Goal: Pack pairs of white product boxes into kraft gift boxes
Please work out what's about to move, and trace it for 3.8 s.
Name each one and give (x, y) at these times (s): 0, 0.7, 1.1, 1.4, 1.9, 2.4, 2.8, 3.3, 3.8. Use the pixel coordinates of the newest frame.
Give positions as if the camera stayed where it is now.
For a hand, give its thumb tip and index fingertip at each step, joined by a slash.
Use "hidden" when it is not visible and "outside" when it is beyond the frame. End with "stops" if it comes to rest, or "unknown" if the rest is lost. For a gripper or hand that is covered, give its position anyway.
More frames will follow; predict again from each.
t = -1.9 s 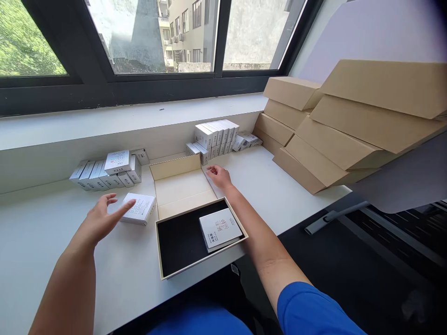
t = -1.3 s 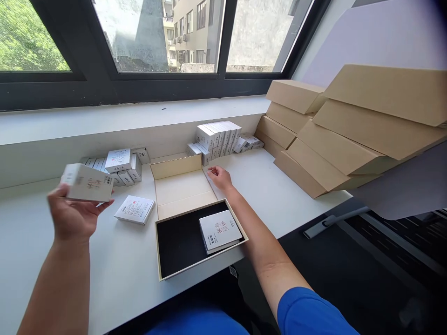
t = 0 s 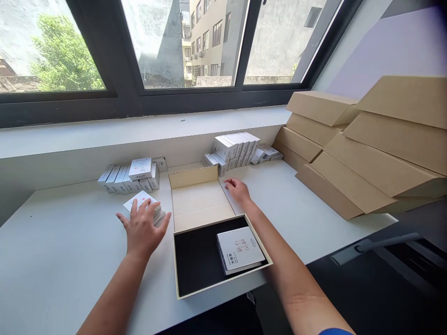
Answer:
white product box: (140, 205) (151, 215) (142, 215) (141, 215) (156, 218) (159, 228) (153, 227) (147, 227) (150, 238)
white product box: (156, 216) (156, 216) (145, 235) (153, 228) (166, 239) (168, 236) (163, 235) (157, 246) (149, 252)
left hand: (166, 212)/(160, 206) (169, 216)/(154, 210) (150, 226)/(130, 203) (147, 213)/(151, 218) (167, 226)/(150, 205) (163, 238)/(162, 213) (163, 234)/(154, 216) (156, 232)/(140, 210) (147, 224)/(144, 218)

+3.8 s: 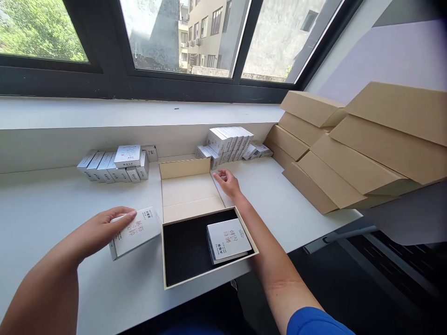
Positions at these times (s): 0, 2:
white product box: (136, 230) (185, 248)
left hand: (133, 215)/(129, 209) (188, 267)/(197, 224)

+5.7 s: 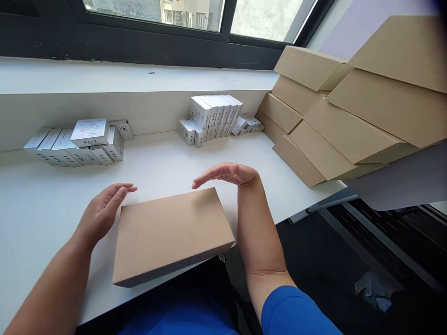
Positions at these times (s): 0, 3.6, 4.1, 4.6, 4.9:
kraft gift box: (173, 236) (173, 236) (173, 236) (173, 236) (122, 202)

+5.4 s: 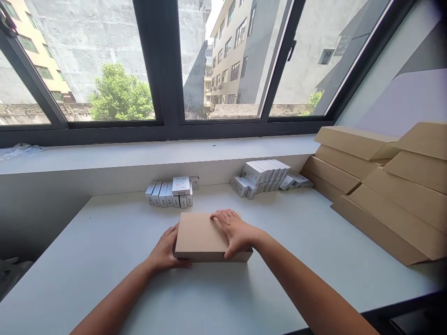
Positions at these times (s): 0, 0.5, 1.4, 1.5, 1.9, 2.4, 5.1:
kraft gift box: (212, 236) (214, 238) (271, 243) (282, 242) (328, 246) (321, 242) (371, 147)
left hand: (189, 267)/(189, 227) (169, 228)/(181, 224) (176, 231)/(182, 228) (178, 233)/(183, 228) (181, 240)/(183, 231) (183, 243)/(185, 233) (181, 245)/(184, 234)
right hand: (227, 262)/(212, 221) (220, 260)/(221, 221) (270, 258)/(285, 231) (278, 252)/(298, 231) (315, 246)/(347, 238) (318, 251)/(336, 232) (377, 163)/(371, 119)

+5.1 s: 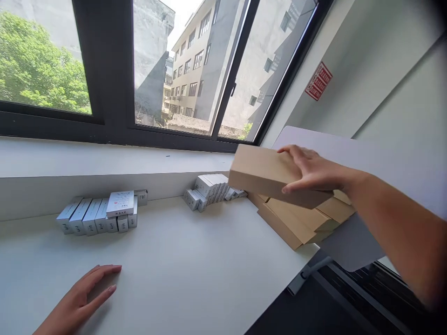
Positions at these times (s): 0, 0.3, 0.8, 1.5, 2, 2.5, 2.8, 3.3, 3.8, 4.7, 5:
kraft gift box: (278, 177) (171, 226) (121, 260) (115, 301) (60, 279) outside outside outside outside stops
left hand: (112, 289)/(120, 269) (106, 283)/(113, 259) (37, 262)/(88, 251) (37, 262)/(57, 255) outside outside (54, 282)/(71, 265) (60, 252)/(56, 239) (100, 229)/(72, 217) (103, 225)/(65, 214) (116, 221)/(73, 209)
right hand: (281, 186)/(277, 155) (191, 253)/(188, 201) (162, 287)/(159, 229) (148, 323)/(142, 265) (46, 317)/(85, 244) (2, 248)/(28, 234) (124, 238)/(129, 229) (190, 222)/(191, 222) (188, 222)/(188, 223) (186, 224)/(186, 224) (185, 224)/(185, 225)

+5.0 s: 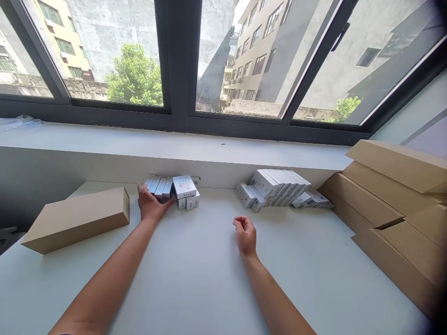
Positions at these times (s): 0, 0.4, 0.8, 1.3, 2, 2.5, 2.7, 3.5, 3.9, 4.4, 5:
white product box: (148, 187) (148, 187) (143, 192) (162, 202) (199, 222) (194, 227) (195, 229) (220, 261) (224, 259) stops
white product box: (154, 187) (154, 187) (149, 194) (166, 207) (198, 231) (195, 231) (197, 237) (214, 248) (189, 236) (209, 253) (210, 247)
pair of white product boxes: (164, 188) (164, 189) (159, 198) (176, 217) (210, 246) (214, 241) (240, 218) stops
left hand: (174, 199)/(147, 182) (169, 199)/(145, 184) (157, 203)/(136, 194) (163, 221)/(164, 207) (208, 275)/(183, 225) (186, 226)/(184, 222) (185, 226)/(183, 222) (212, 272)/(209, 235) (192, 245)/(173, 218) (224, 266)/(210, 233) (203, 265)/(210, 237)
right hand: (235, 220)/(235, 221) (235, 220)/(235, 220) (235, 220)/(235, 220) (224, 227)/(223, 221) (215, 259)/(212, 228) (219, 232)/(216, 227) (254, 213)/(245, 212) (251, 215)/(247, 213) stops

